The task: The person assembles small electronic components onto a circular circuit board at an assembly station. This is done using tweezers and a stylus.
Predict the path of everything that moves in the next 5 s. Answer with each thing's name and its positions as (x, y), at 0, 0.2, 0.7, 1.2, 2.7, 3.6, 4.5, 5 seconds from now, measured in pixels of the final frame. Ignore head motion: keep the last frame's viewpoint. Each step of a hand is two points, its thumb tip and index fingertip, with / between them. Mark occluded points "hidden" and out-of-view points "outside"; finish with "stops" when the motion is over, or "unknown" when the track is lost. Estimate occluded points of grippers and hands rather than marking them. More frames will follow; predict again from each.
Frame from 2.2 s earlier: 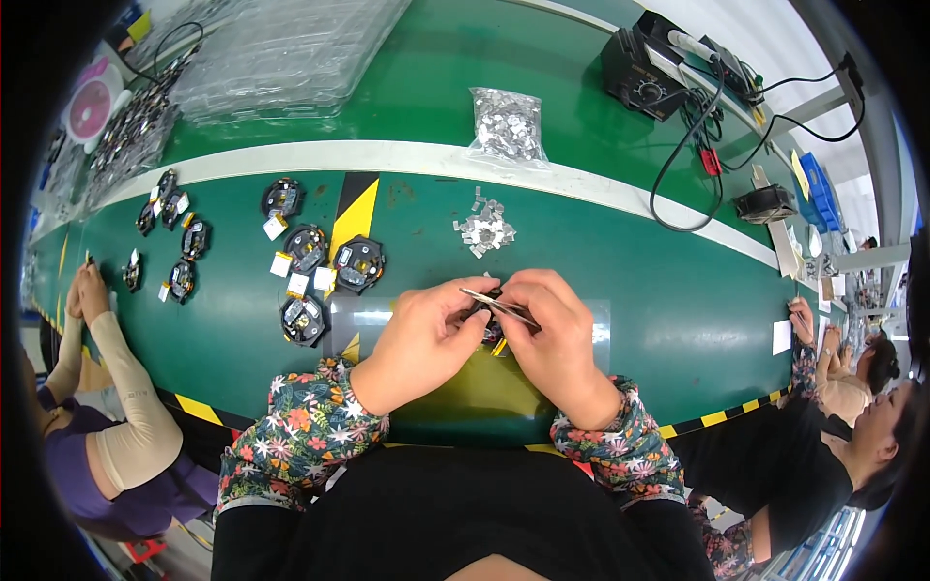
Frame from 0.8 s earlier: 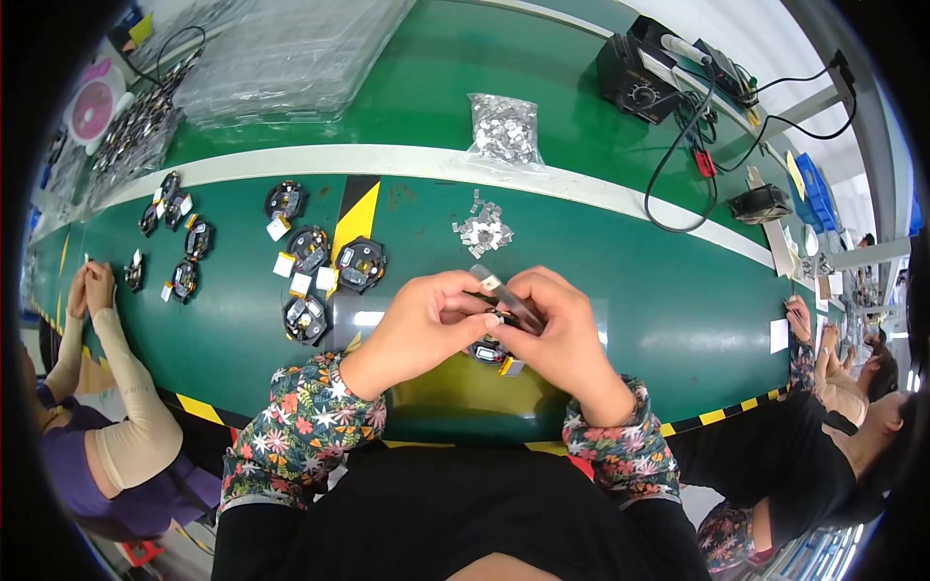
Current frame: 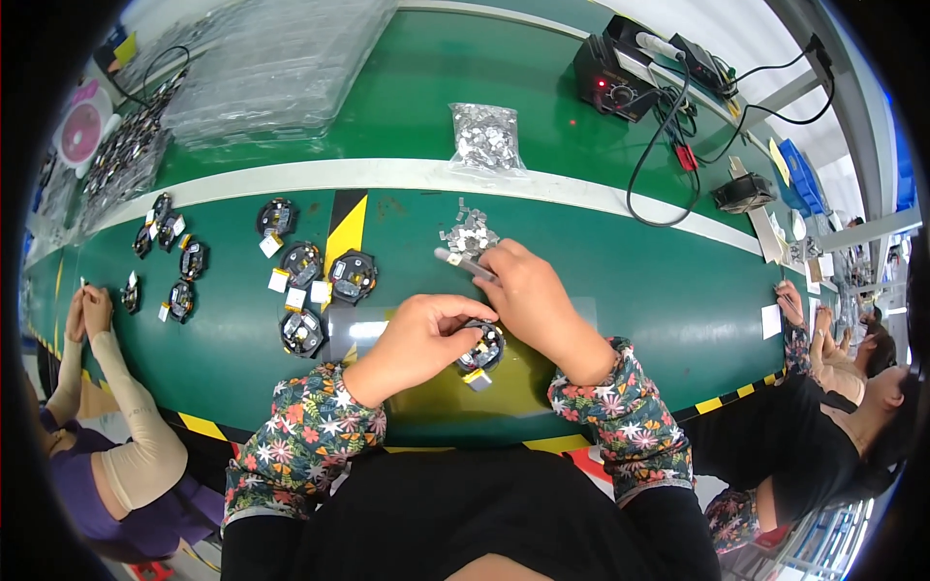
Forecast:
metal tweezers: (471, 267) (526, 282) (493, 331) (488, 335) (670, 354) (631, 393) (638, 365) (630, 361)
round black circuit board with battery: (478, 344) (478, 343) (477, 352) (479, 351) (501, 359) (537, 413) (539, 395) (538, 395)
left hand: (483, 337)/(498, 319) (483, 335)/(494, 320) (482, 337)/(486, 327) (478, 337)/(485, 322) (505, 354)/(525, 334) (549, 406)/(564, 397) (546, 392)/(565, 378) (538, 398)/(560, 380)
right hand: (488, 283)/(496, 271) (508, 298)/(514, 294) (504, 335)/(507, 326) (505, 335)/(507, 328) (686, 348)/(653, 351) (608, 389)/(609, 380) (614, 373)/(622, 354) (601, 375)/(610, 353)

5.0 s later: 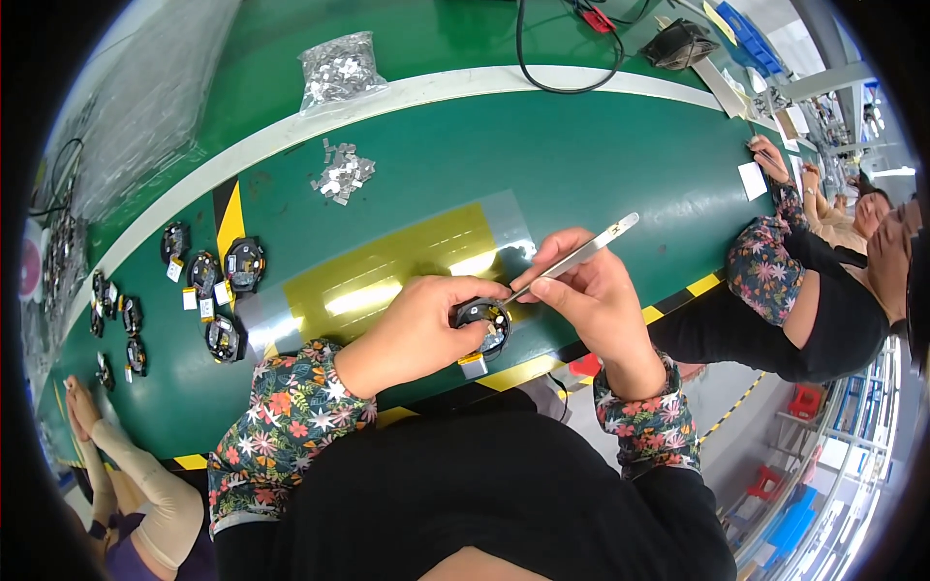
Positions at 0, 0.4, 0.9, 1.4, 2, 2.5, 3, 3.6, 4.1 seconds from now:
metal tweezers: (574, 257) (570, 258) (572, 260) (573, 264) (577, 273) (579, 299) (581, 272) (573, 263) (586, 261)
left hand: (482, 328)/(504, 301) (493, 323)/(506, 299) (500, 320)/(510, 299) (493, 324)/(504, 299) (490, 307)/(505, 297) (491, 299)/(507, 294) (488, 302)/(502, 294) stops
right hand: (543, 284)/(545, 254) (537, 284)/(540, 257) (536, 287)/(540, 260) (537, 292)/(541, 263) (536, 296)/(538, 273) (541, 313)/(537, 297) (543, 295)/(550, 273) (552, 279)/(556, 256) (558, 280)/(562, 249)

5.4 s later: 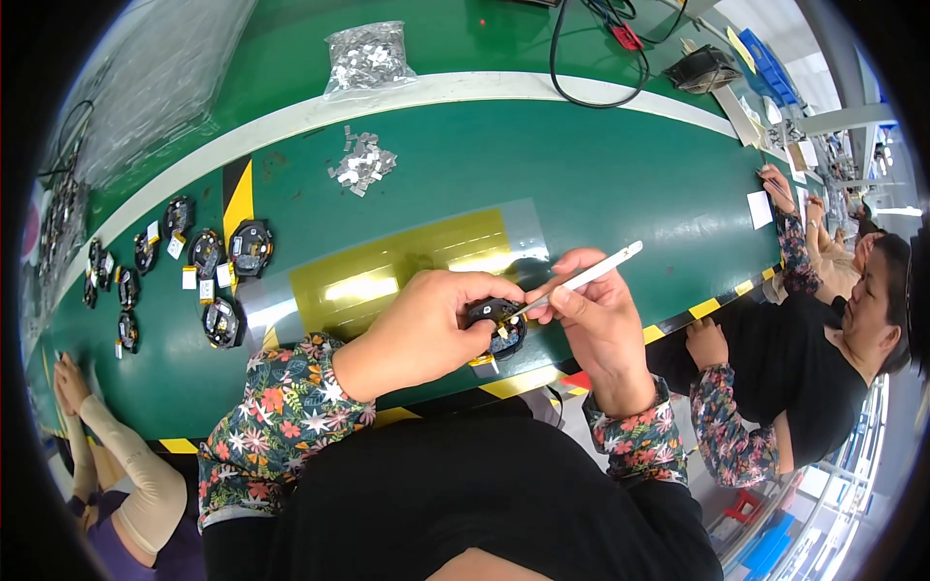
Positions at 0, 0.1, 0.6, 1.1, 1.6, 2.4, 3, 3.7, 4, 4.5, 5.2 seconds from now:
metal tweezers: (578, 279) (575, 280) (586, 260) (586, 262) (589, 316) (609, 315) (632, 211) (571, 215) (519, 241) (504, 255) (516, 263)
round black circuit board with battery: (497, 327) (492, 325) (497, 317) (498, 317) (496, 324) (495, 326) (487, 311) (465, 287) (467, 288) (464, 294) (469, 304)
left hand: (490, 328)/(522, 305) (488, 326)/(519, 304) (490, 315)/(520, 289) (498, 315)/(522, 289) (500, 312)/(515, 296) (504, 312)/(525, 293) (501, 295)/(517, 272) (485, 276)/(503, 263) (485, 272)/(505, 259) (479, 285)/(504, 265) (482, 285)/(501, 272)
right hand: (567, 291)/(566, 263) (566, 290)/(562, 264) (576, 266)/(577, 244) (561, 274)/(571, 248) (547, 311)/(562, 300) (546, 335)/(571, 312) (578, 261)/(587, 215) (550, 235)/(546, 233) (499, 270)/(520, 263) (495, 274)/(516, 267) (500, 289)/(515, 277)

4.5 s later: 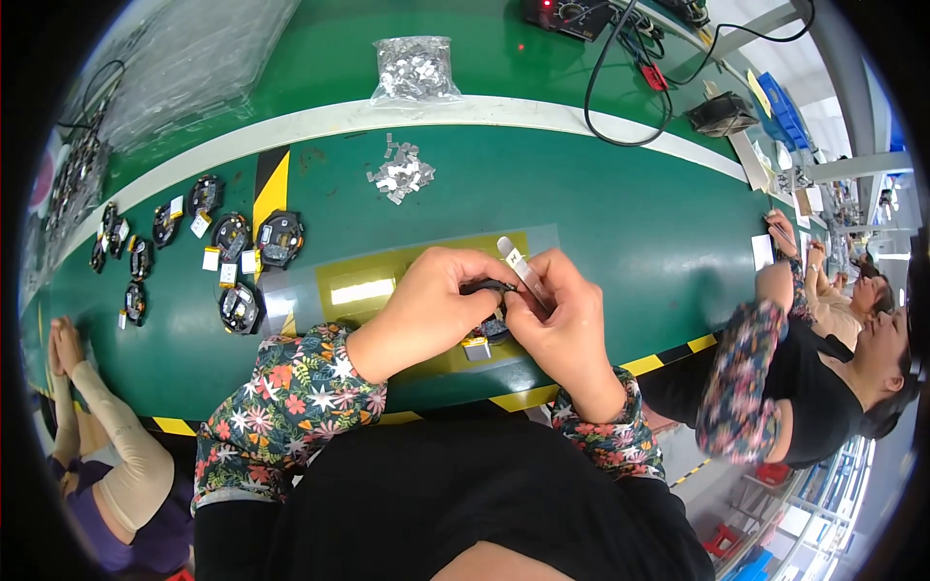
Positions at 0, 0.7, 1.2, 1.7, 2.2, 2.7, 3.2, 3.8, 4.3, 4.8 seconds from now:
metal tweezers: (527, 276) (537, 285) (546, 279) (673, 200) (466, 297) (477, 299) (479, 292) (467, 313) (467, 311) (460, 326)
round black circuit board with battery: (490, 309) (493, 319) (500, 307) (653, 229) (667, 227) hidden hidden hidden hidden hidden
round black circuit board with battery: (280, 238) (280, 238) (280, 238) (291, 243) (439, 252) (437, 269) (435, 266) (425, 280) (415, 287) (419, 290)
left hand: (500, 302)/(525, 286) (503, 302)/(521, 291) (518, 302)/(534, 271) (291, 221)/(294, 203) (421, 252)/(433, 218) (433, 268)/(449, 225) (434, 272)/(452, 230) (431, 248)/(441, 242) (432, 246)/(425, 259) (438, 246)/(425, 264)
right hand: (517, 293)/(538, 289) (519, 307)/(535, 298) (542, 290)/(546, 277) (665, 205)/(667, 193) (439, 275)/(453, 235) (464, 251)/(460, 243) (463, 252)/(466, 243) (455, 260)/(456, 258) (446, 268)/(448, 263) (451, 269)/(449, 270)

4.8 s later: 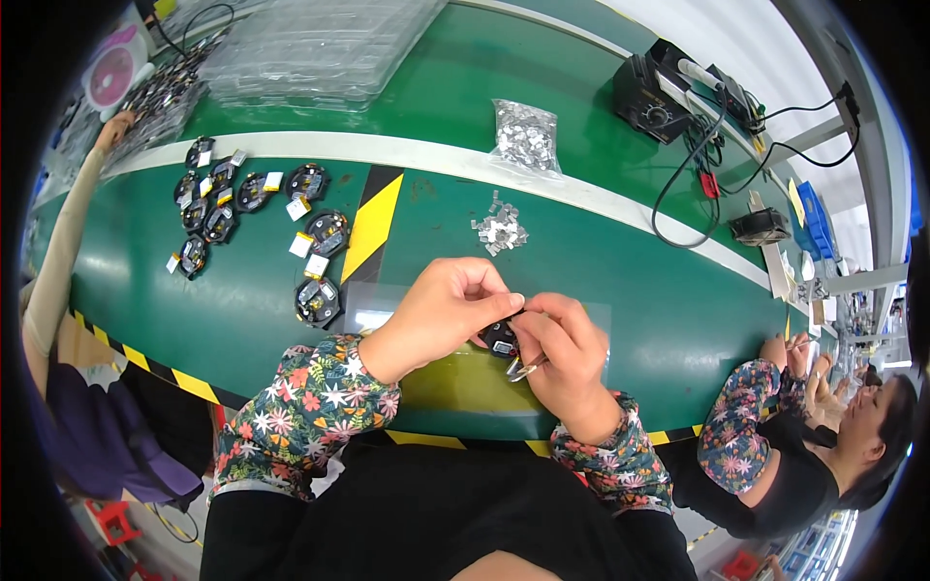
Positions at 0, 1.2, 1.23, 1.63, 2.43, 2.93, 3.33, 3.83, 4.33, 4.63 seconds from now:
metal tweezers: (526, 369) (540, 336) (547, 332) (512, 191) (518, 191) (579, 274) (581, 310) (551, 327) (517, 350) (500, 358)
round black circuit board with battery: (501, 331) (501, 334) (499, 333) (489, 328) (485, 309) (490, 321) (492, 329) stops
small gray and white pad: hidden hidden hidden hidden hidden (527, 274) (525, 309) hidden hidden hidden
left hand: (527, 298)/(509, 310) (511, 322)/(519, 314) (510, 323)/(519, 314) (504, 321)/(513, 313) (499, 301)/(507, 283) (500, 313)/(507, 298) (501, 321)/(508, 306) (498, 325)/(505, 310) (504, 324)/(505, 313) (504, 329)/(506, 315)
right hand: (528, 320)/(531, 320) (522, 321)/(535, 310) (525, 322)/(538, 309) (527, 207)/(516, 192) (526, 203)/(527, 192) (537, 276)/(541, 269) (534, 313)/(536, 306) (536, 310)/(538, 303) (521, 326)/(525, 323) (523, 327)/(528, 327)

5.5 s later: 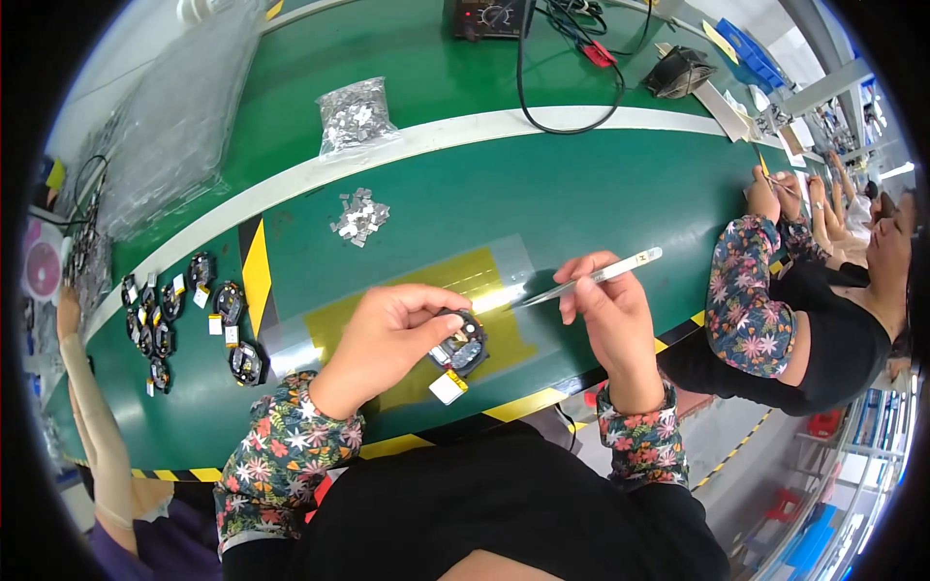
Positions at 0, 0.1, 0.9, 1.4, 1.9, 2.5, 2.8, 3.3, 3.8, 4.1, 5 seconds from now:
metal tweezers: (589, 279) (597, 298) (599, 332) (605, 309) (579, 281) (557, 272) (560, 274) (558, 276) (517, 360) (504, 376) (640, 212)
round black circuit board with battery: (459, 341) (473, 342) (495, 380) (497, 372) (495, 356) (493, 358) (494, 359) (491, 359) (478, 346) (485, 343) (620, 216)
left hand: (465, 324)/(475, 308) (482, 332)/(494, 314) (506, 375)/(519, 359) (506, 368)/(517, 352) (498, 353)/(511, 331) (496, 360)/(511, 332) (496, 356)/(511, 336) (501, 347)/(511, 334) (488, 332)/(508, 324) (491, 332)/(512, 316) (231, 297)/(229, 276)
right hand: (597, 271)/(583, 274) (587, 302)/(586, 290) (580, 336)/(577, 323) (602, 311)/(597, 293) (571, 290)/(569, 265) (538, 301)/(537, 268) (538, 303)/(537, 272) (537, 306)/(534, 278) (542, 344)/(514, 331) (541, 352)/(510, 332) (647, 214)/(646, 198)

